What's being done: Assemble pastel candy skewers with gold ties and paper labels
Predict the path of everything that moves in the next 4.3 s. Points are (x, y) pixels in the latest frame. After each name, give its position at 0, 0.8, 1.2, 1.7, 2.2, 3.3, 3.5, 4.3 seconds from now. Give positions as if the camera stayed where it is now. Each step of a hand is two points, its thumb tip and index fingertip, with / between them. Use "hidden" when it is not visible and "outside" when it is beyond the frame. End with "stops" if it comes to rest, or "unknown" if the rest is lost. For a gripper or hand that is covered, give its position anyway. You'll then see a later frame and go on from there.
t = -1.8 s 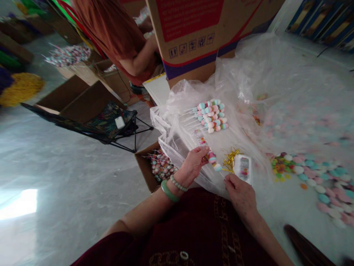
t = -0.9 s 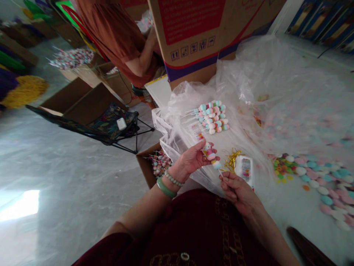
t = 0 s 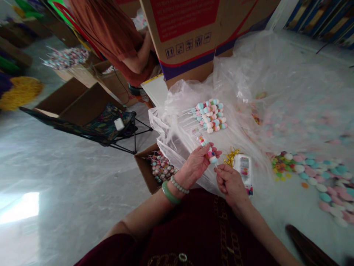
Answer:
left hand: (209, 145)/(213, 145) (208, 138)/(211, 142) (204, 138)/(206, 139) (211, 142)/(214, 146) (205, 139)/(206, 139) (214, 143)/(214, 145) (215, 146)/(217, 149) (204, 140)/(208, 142)
right hand: (216, 169)/(217, 171) (214, 163)/(215, 165) (213, 163)/(212, 166) (215, 162)/(213, 165) (217, 163)/(213, 156) (222, 159)/(220, 162) (219, 158)/(217, 160) (218, 164)/(216, 167)

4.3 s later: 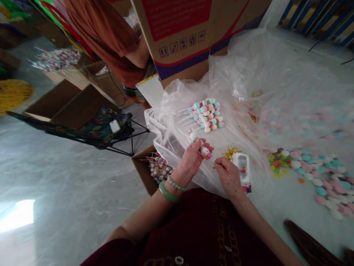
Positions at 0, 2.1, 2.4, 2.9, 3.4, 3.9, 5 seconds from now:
pastel candy skewer with blue bottom marshmallow: (203, 150) (204, 150) (204, 148) (208, 141) (203, 138) (222, 146) (221, 150)
clear printed candy wrapper: (201, 147) (202, 149) (203, 145) (208, 140) (203, 136) (223, 145) (222, 149)
gold twist tie: hidden hidden hidden (225, 158) (224, 157) (219, 159) (214, 167)
right hand: (216, 163)/(214, 166) (214, 159)/(212, 159) (215, 159)/(216, 156) (225, 146)/(222, 146) (224, 147)/(221, 148) (221, 161)/(218, 165) (218, 172)/(218, 171)

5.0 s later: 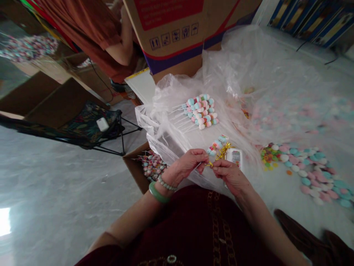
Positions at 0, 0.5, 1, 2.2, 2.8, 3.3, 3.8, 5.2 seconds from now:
pastel candy skewer with blue bottom marshmallow: (216, 147) (222, 151) (221, 149) (192, 179) hidden hidden hidden hidden
clear printed candy wrapper: (217, 146) (224, 150) (222, 147) (191, 180) hidden hidden hidden hidden
gold twist tie: (209, 164) (212, 155) (213, 154) (203, 167) hidden hidden hidden hidden
pastel candy skewer with pale pink bottom marshmallow: (208, 124) (208, 124) (208, 124) (208, 124) (208, 124) (208, 124) (208, 124) (210, 160)
clear printed candy wrapper: (236, 160) (236, 160) hidden hidden (234, 167) (241, 170) (192, 154) (192, 143)
clear printed candy wrapper: hidden hidden hidden hidden hidden (234, 168) (179, 132) (179, 132)
left hand: (211, 157)/(208, 162) (218, 159)/(214, 166) (217, 155)/(214, 164) (206, 168)/(209, 172) unknown
right hand: (213, 169)/(213, 168) (218, 159)/(210, 155) (216, 161)/(220, 153) (207, 166)/(210, 168) (237, 165)/(239, 162) (253, 166)/(252, 167) (199, 144)/(198, 150) (222, 177)/(219, 179)

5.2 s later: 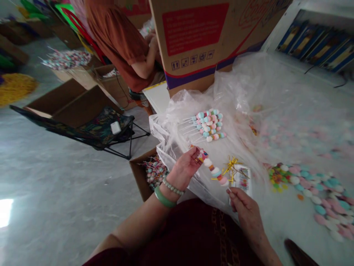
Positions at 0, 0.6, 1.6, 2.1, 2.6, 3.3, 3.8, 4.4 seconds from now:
left hand: (196, 148)/(197, 148) (197, 151)/(197, 151) (201, 150)/(203, 153) (203, 152)/(204, 156) (205, 153)/(206, 157) (208, 156)/(209, 158) (211, 156)/(211, 160) (211, 155)/(212, 156)
right hand: (229, 193)/(226, 195) (232, 191)/(228, 193) (230, 189)/(227, 193) (229, 192)/(226, 192) (228, 191)/(226, 192) (227, 190)/(225, 193) stops

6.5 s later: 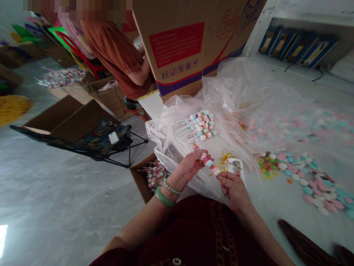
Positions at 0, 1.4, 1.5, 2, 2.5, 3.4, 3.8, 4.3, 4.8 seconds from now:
clear printed candy wrapper: (204, 157) (205, 158) (205, 159) (209, 157) (203, 153) (207, 150) (204, 154) stops
left hand: (204, 152)/(207, 153) (207, 154)/(209, 151) (208, 154)/(211, 152) (209, 154)/(214, 156) (204, 149)/(207, 147) (207, 152)/(209, 151) (201, 145)/(208, 147) (206, 149)/(210, 152) (202, 150)/(208, 152)
right hand: (218, 177)/(219, 180) (213, 181)/(216, 183) (213, 182)/(216, 184) (215, 176)/(218, 178) (214, 175)/(214, 179) (215, 174)/(216, 178) (214, 173)/(215, 177) (213, 178)/(214, 182) (217, 173)/(218, 176)

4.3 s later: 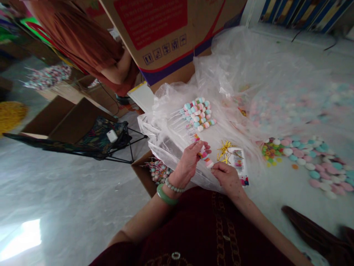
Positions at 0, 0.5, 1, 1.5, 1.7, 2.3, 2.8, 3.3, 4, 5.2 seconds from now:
pastel candy skewer with pale pink bottom marshmallow: (204, 155) (205, 153) (204, 155) (203, 153) (205, 151) (205, 148) (202, 152) (207, 148) (205, 151) (205, 151)
left hand: (202, 142)/(207, 145) (198, 142)/(205, 144) (199, 143)/(205, 145) (202, 144)/(208, 146) (207, 147)/(210, 147) (201, 143)/(208, 142) (198, 140)/(204, 146) (197, 143)/(207, 147) (202, 138)/(207, 142) (202, 139)/(208, 144)
right hand: (212, 171)/(213, 175) (216, 167)/(217, 169) (212, 171)/(213, 175) (212, 166)/(212, 172) (213, 165)/(213, 171) (212, 162)/(212, 165) (211, 165)/(212, 167) (213, 162)/(213, 165) (212, 164)/(212, 169) (212, 166)/(213, 171)

